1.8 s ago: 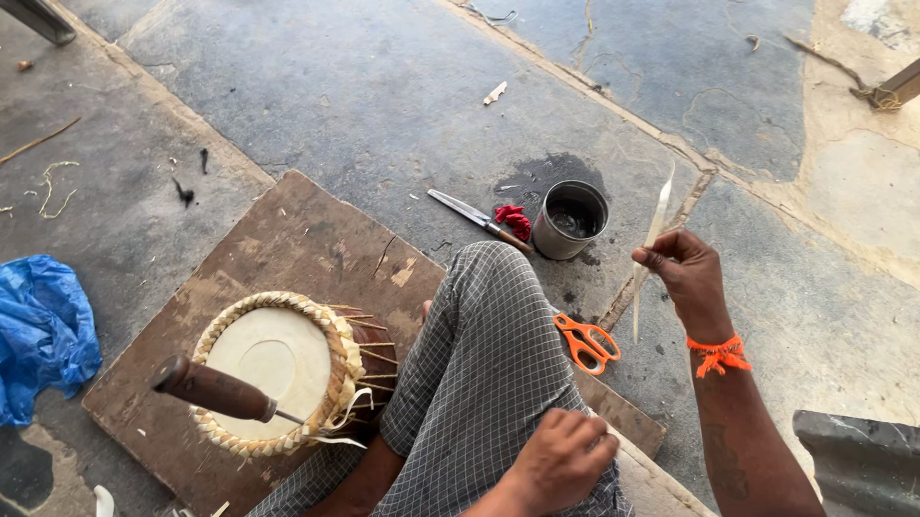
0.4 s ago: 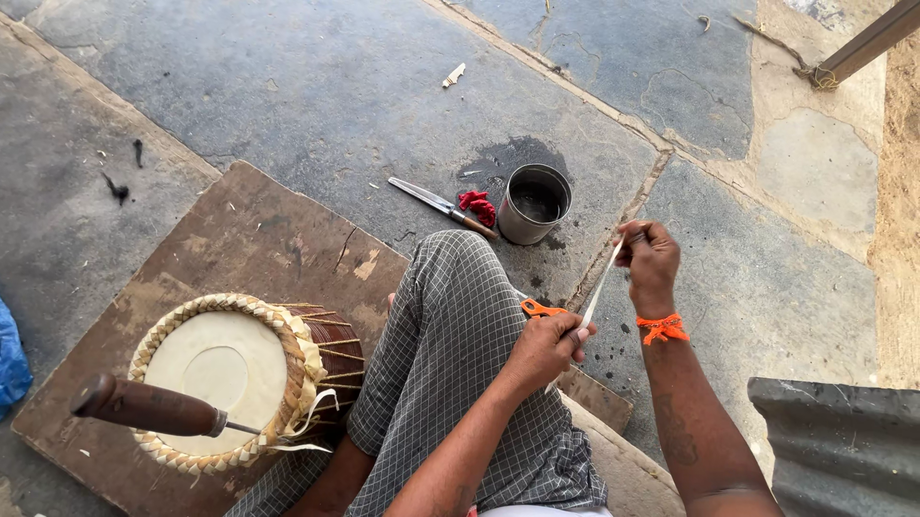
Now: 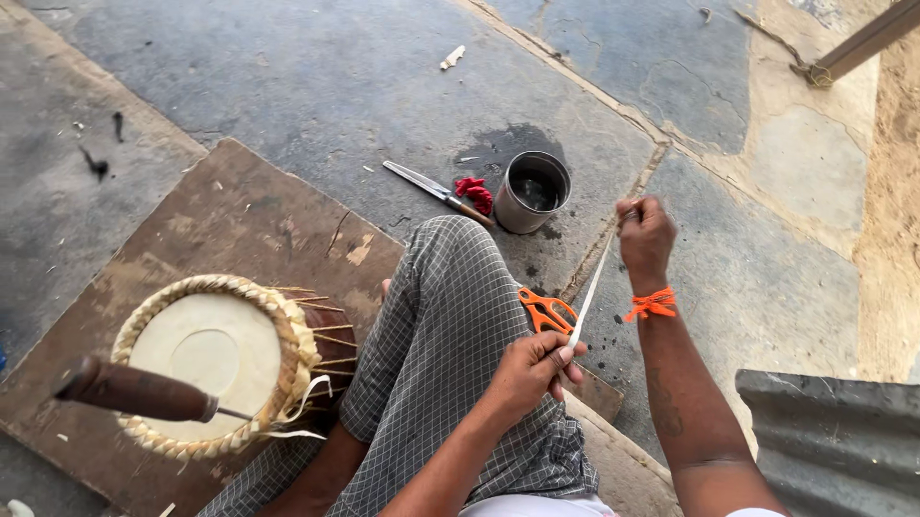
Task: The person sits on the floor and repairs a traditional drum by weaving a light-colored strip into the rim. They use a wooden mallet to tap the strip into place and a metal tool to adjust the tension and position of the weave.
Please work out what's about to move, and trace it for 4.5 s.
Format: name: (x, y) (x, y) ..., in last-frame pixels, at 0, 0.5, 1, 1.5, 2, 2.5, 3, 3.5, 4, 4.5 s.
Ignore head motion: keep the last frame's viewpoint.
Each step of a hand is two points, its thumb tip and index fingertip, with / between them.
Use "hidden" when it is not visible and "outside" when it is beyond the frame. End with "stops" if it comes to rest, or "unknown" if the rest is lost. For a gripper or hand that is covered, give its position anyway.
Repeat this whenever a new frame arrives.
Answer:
pale rawhide strip: (592, 290) (583, 317) (601, 322) (588, 290) (564, 280) (558, 287) (553, 270) outside outside outside
left hand: (570, 347)/(584, 350) (594, 387)/(566, 398) (584, 395)/(595, 388) (571, 323)/(529, 271) (562, 309)/(574, 311) (554, 341)/(563, 339) (447, 448)/(443, 442) (376, 482)/(367, 484) outside outside
right hand: (623, 200)/(629, 213) (579, 233)/(590, 238) (606, 225)/(609, 230) (602, 230)/(608, 244) (576, 226)/(578, 239) (568, 198)/(581, 213) (561, 237)/(572, 258) (378, 511)/(358, 471) outside outside

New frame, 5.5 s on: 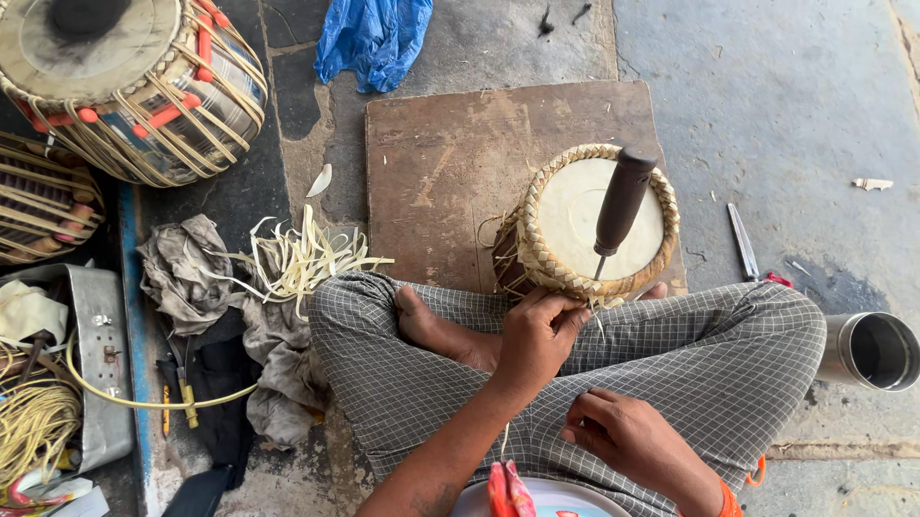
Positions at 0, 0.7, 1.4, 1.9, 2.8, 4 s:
small drum with braided rim: (592, 227) (593, 222) (586, 216) (586, 244) (591, 235) (598, 217)
wooden-handled awl: (621, 207) (621, 207) (608, 210) (598, 322) (585, 465) (585, 465)
pale rawhide strip: (507, 428) hidden hidden hidden (564, 355) (573, 366)
left hand: (587, 310)/(580, 305) (578, 309)/(562, 305) (580, 306)/(611, 292) (567, 320)/(587, 316) (560, 366)/(555, 347) (570, 385)/(564, 346)
right hand: (561, 435)/(571, 425) (747, 244)/(777, 198) (601, 181)/(608, 137) (827, 108)/(789, 140) (581, 294)/(596, 282) (597, 258)/(600, 253)

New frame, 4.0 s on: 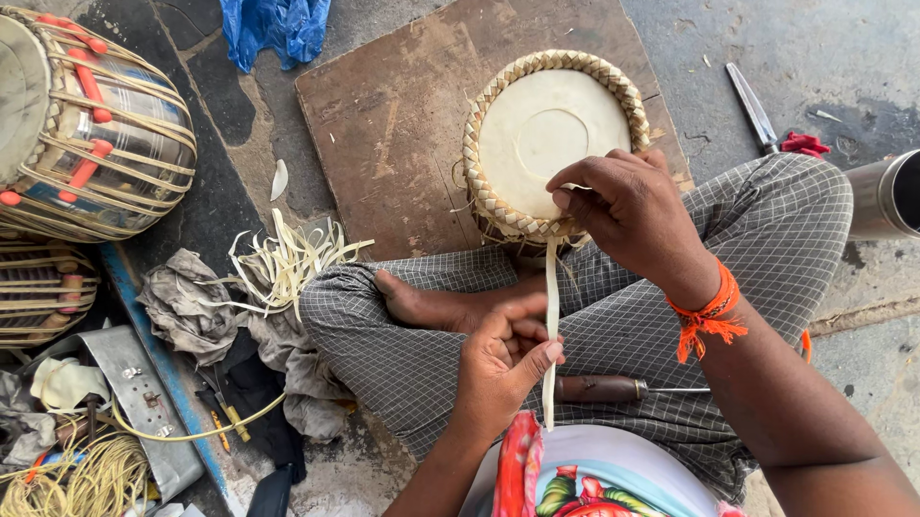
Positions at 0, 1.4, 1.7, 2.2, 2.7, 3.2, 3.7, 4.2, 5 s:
small drum with braided rim: (553, 146) (560, 141) (558, 149) (552, 164) (557, 174) (543, 177) (558, 175) (552, 158) (585, 155)
wooden-handled awl: (607, 389) (607, 389) (610, 391) (742, 221) (711, 165) (610, 229) (691, 219) (654, 192) (586, 143)
pale rawhide strip: (552, 323) (525, 322) (392, 357) (493, 155) (513, 186) (515, 181) (513, 201) (493, 184) (543, 355)
left hand: (555, 342)/(544, 299) (504, 370)/(514, 373) (375, 380)/(389, 372) (515, 192)/(511, 189) (539, 214)/(534, 194) (537, 217)/(533, 195) (531, 221)/(529, 215) (532, 217)/(528, 201) (507, 366)/(512, 360)
right hand: (555, 200)/(558, 194) (559, 182)/(572, 182) (605, 375)/(594, 356) (729, 201)/(724, 184) (688, 91)/(671, 119) (645, 107)/(640, 132) (622, 134)/(628, 158) (530, 181)/(548, 207) (585, 355)/(581, 351)

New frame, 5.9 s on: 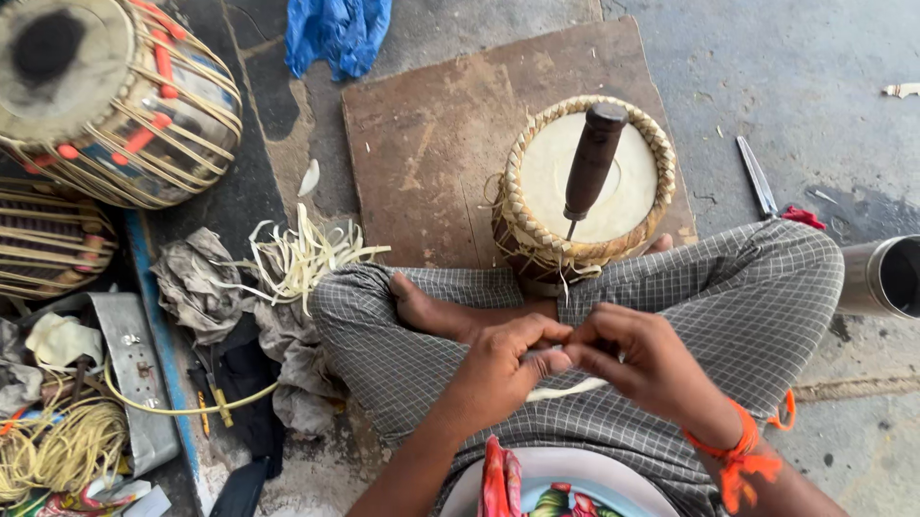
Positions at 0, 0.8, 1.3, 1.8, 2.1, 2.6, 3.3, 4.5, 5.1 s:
small drum with braided rim: (586, 187) (586, 187) (586, 187) (586, 187) (582, 186) (590, 175) (597, 195) (609, 192) (609, 192)
wooden-handled awl: (592, 165) (592, 165) (592, 165) (592, 165) (597, 171) (597, 162) (590, 383) (594, 420) (594, 420)
pale rawhide strip: (563, 388) (538, 359) (546, 353) (546, 348) (552, 333) (556, 321) (596, 266) (579, 289) (575, 274)
left hand: (573, 358)/(570, 334) (546, 267)/(545, 263) (555, 271)/(549, 265) (551, 271)/(547, 264) (549, 266)/(530, 258) (574, 270)/(577, 237) (570, 260)/(573, 246) (577, 333)/(572, 325) (565, 313)/(564, 311)
right hand: (570, 360)/(573, 351) (608, 315)/(607, 319) (572, 292)/(572, 275) (623, 189)/(642, 159) (590, 111)/(593, 103) (619, 115)/(578, 102) (595, 410)/(563, 363) (585, 223)/(598, 209) (600, 227)/(609, 211)

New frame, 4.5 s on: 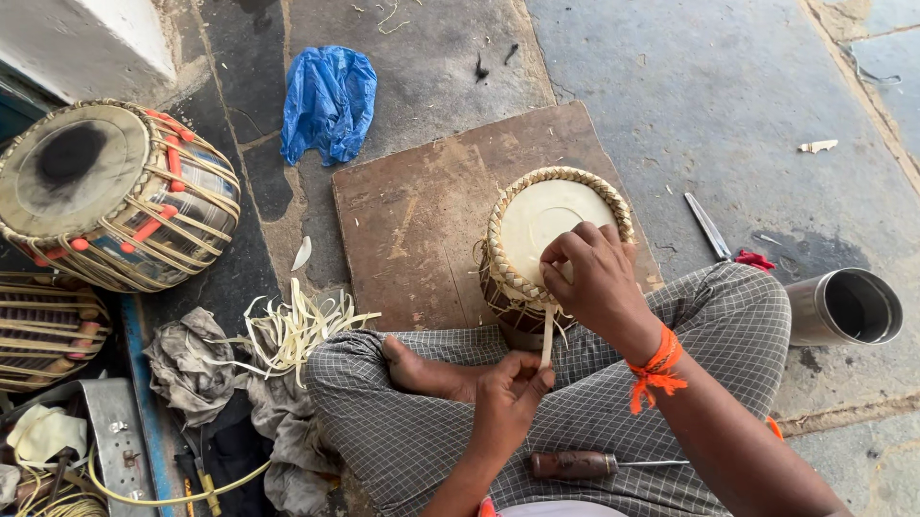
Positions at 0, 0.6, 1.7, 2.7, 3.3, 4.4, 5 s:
pale rawhide strip: (548, 330) (540, 315) (544, 308) (545, 316) (592, 262) (578, 255) (585, 246)
left hand: (552, 373)/(548, 368) (540, 356)/(539, 356) (530, 363)/(530, 360) (527, 364)/(528, 363) (544, 331)/(545, 340) (539, 332)/(549, 334) (536, 308)/(545, 317)
right hand: (544, 269)/(554, 257) (557, 271)/(562, 256) (555, 269)/(566, 212) (582, 267)/(587, 219) (582, 269)/(585, 270) (551, 280)/(556, 272) (555, 267)/(560, 267)

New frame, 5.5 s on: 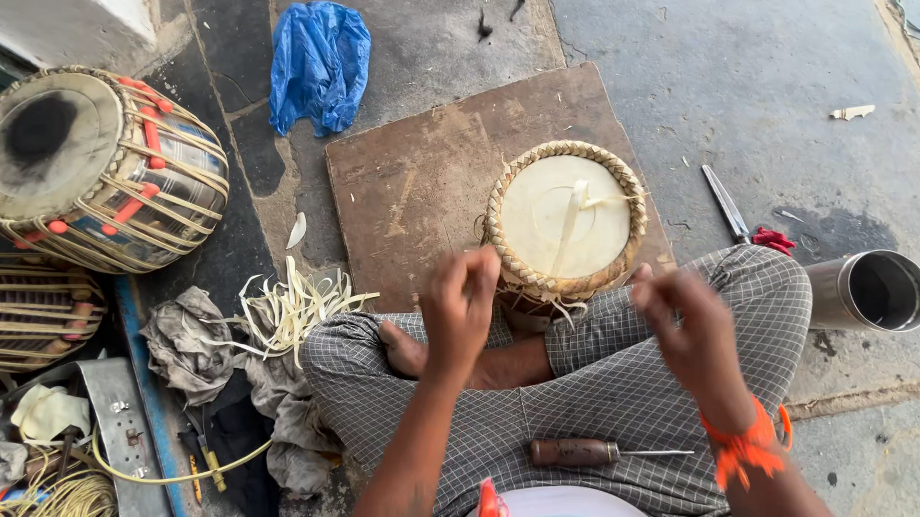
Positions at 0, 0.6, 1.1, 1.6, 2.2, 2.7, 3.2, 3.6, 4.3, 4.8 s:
small drum with braided rim: (565, 224) (550, 217) (552, 230) (539, 182) (481, 179) (483, 180) (480, 175) (483, 161) (488, 163) (483, 149)
wooden-handled awl: (582, 452) (610, 423) outside (864, 216) (529, 128) (459, 79) (444, 92) (449, 93) (459, 95) (462, 60)
left hand: (499, 261)/(492, 257) (489, 253)/(450, 218) (459, 224)/(458, 187) (506, 251)/(509, 234) (513, 244)/(490, 201) (494, 248)/(492, 213) (482, 240)/(482, 207) (479, 240)/(473, 208) (482, 238)/(482, 212) (478, 229)/(480, 214)
right hand: (632, 304)/(636, 297) (611, 446)/(578, 407) outside (748, 201)/(777, 159) (570, 212)/(579, 140) (506, 139)/(520, 111) (490, 145)/(488, 144) (481, 130)/(477, 140) (457, 116)/(461, 134) (494, 101)/(502, 128)

